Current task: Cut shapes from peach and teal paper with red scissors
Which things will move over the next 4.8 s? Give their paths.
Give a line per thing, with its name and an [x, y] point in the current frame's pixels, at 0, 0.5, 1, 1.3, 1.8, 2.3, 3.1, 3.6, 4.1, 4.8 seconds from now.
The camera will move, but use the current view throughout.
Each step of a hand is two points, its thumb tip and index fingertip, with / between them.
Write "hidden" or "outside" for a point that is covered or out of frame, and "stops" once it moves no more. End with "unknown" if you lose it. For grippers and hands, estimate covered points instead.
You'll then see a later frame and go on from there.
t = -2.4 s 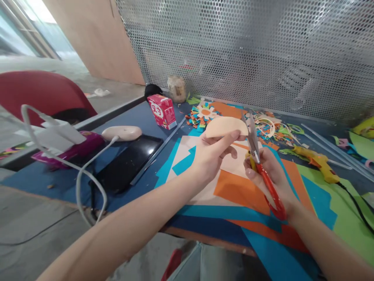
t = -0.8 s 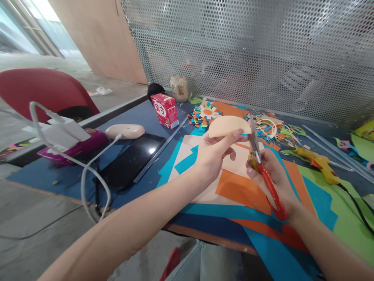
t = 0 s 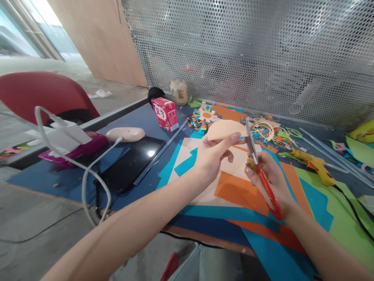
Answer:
rounded peach paper cutout: [226, 130] [225, 127] [223, 123] [222, 123] [224, 126] [223, 125] [226, 124] [225, 125] [227, 126] [224, 124]
left hand: [241, 132]/[236, 137] [241, 132]/[235, 137] [237, 129]/[228, 135] [238, 130]/[229, 133] [243, 134]/[232, 135] [237, 132]/[230, 136] [239, 132]/[228, 142] [235, 127]/[228, 141] [238, 130]/[229, 144] [234, 127]/[226, 141]

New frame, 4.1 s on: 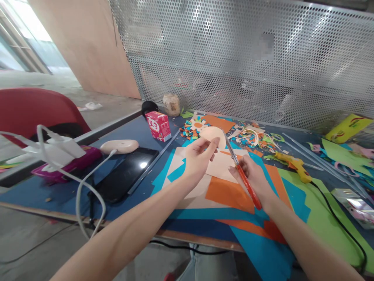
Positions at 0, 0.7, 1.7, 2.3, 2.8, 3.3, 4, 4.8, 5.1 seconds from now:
left hand: [222, 138]/[215, 150] [218, 136]/[213, 147] [217, 134]/[212, 148] [221, 136]/[214, 152] [217, 133]/[210, 151] [217, 136]/[209, 154] [217, 133]/[209, 153] [221, 136]/[212, 147] [220, 136]/[212, 146]

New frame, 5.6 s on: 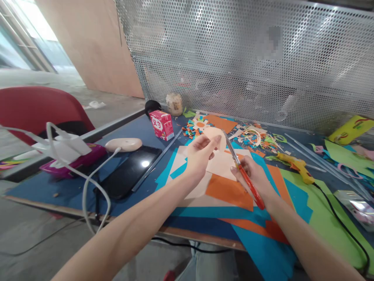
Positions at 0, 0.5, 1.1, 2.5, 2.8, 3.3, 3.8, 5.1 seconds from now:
left hand: [222, 136]/[216, 143] [222, 135]/[216, 145] [224, 136]/[217, 144] [224, 137]/[218, 141] [222, 134]/[216, 142] [222, 133]/[213, 150] [221, 133]/[214, 149] [220, 136]/[210, 149]

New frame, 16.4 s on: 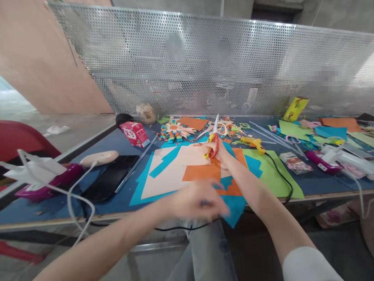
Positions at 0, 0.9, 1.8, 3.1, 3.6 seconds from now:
rounded peach paper cutout: [205, 147] [198, 144] [199, 147] [199, 149] [201, 149]
left hand: [220, 209]/[223, 212] [195, 140]/[194, 147] [198, 147]/[195, 145] [199, 143]/[197, 151] [202, 149]/[200, 151]
right hand: [204, 137]/[202, 137] [200, 145]/[210, 139] [201, 145]/[212, 140] [199, 141]/[212, 138] [201, 142]/[214, 138]

